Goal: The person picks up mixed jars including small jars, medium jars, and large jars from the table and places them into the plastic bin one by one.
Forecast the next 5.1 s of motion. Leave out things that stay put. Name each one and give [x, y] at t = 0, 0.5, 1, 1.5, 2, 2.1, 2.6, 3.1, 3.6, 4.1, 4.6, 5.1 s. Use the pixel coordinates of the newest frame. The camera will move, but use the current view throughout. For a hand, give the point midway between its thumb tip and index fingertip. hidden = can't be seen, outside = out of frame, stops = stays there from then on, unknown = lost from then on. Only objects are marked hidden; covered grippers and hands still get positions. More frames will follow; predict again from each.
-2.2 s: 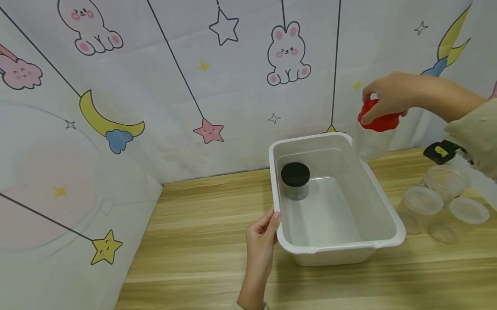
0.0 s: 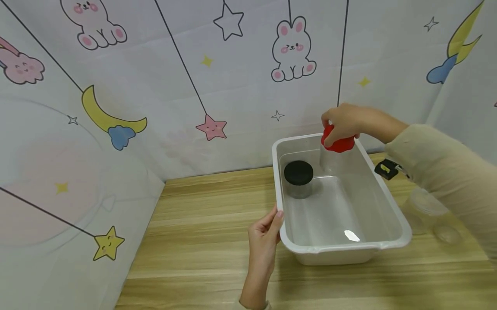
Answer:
clear jar with red lid: [335, 151] [335, 153] [333, 156] [332, 159] [331, 162] [331, 163] [331, 167] [330, 170] stops
right hand: [321, 139] [320, 141] [319, 144] [317, 148] [316, 150] [316, 151] [316, 153] [315, 156] [315, 158] stops

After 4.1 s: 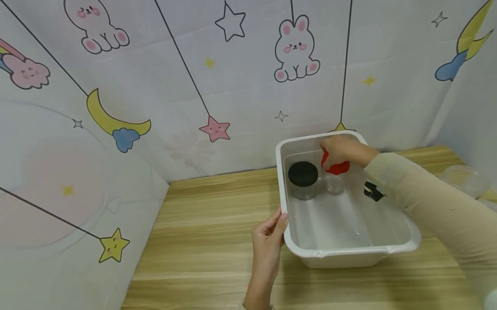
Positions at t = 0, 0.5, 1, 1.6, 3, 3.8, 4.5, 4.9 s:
right hand: [319, 160] [319, 162] [320, 162] [321, 159] [345, 141] [371, 148] [393, 163] [403, 175]

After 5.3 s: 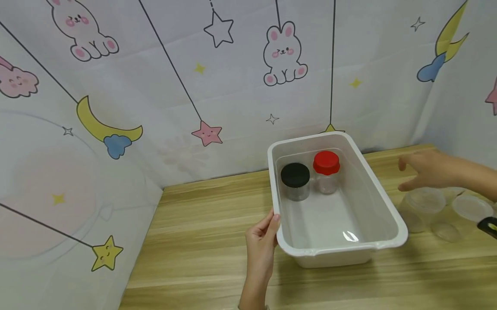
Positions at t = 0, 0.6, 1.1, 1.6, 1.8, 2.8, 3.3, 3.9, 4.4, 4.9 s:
frosted plastic jar with translucent lid: [420, 209] [420, 209] [420, 209] [419, 209] [419, 209] [419, 206] [417, 199] [418, 188] [418, 177] [417, 160]
right hand: [395, 180] [397, 190] [398, 196] [400, 199] [400, 199] [400, 194] [399, 188] [399, 176] [401, 164] [398, 149]

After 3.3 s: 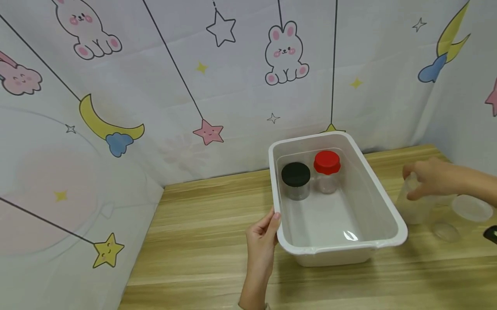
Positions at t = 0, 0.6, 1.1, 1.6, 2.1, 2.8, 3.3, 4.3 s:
frosted plastic jar with translucent lid: [417, 199] [418, 187] [418, 176] [417, 160] [408, 150] [385, 141] [358, 143] [327, 161]
right hand: [399, 188] [400, 176] [401, 163] [399, 149] [388, 139] [364, 130] [338, 133] [310, 154]

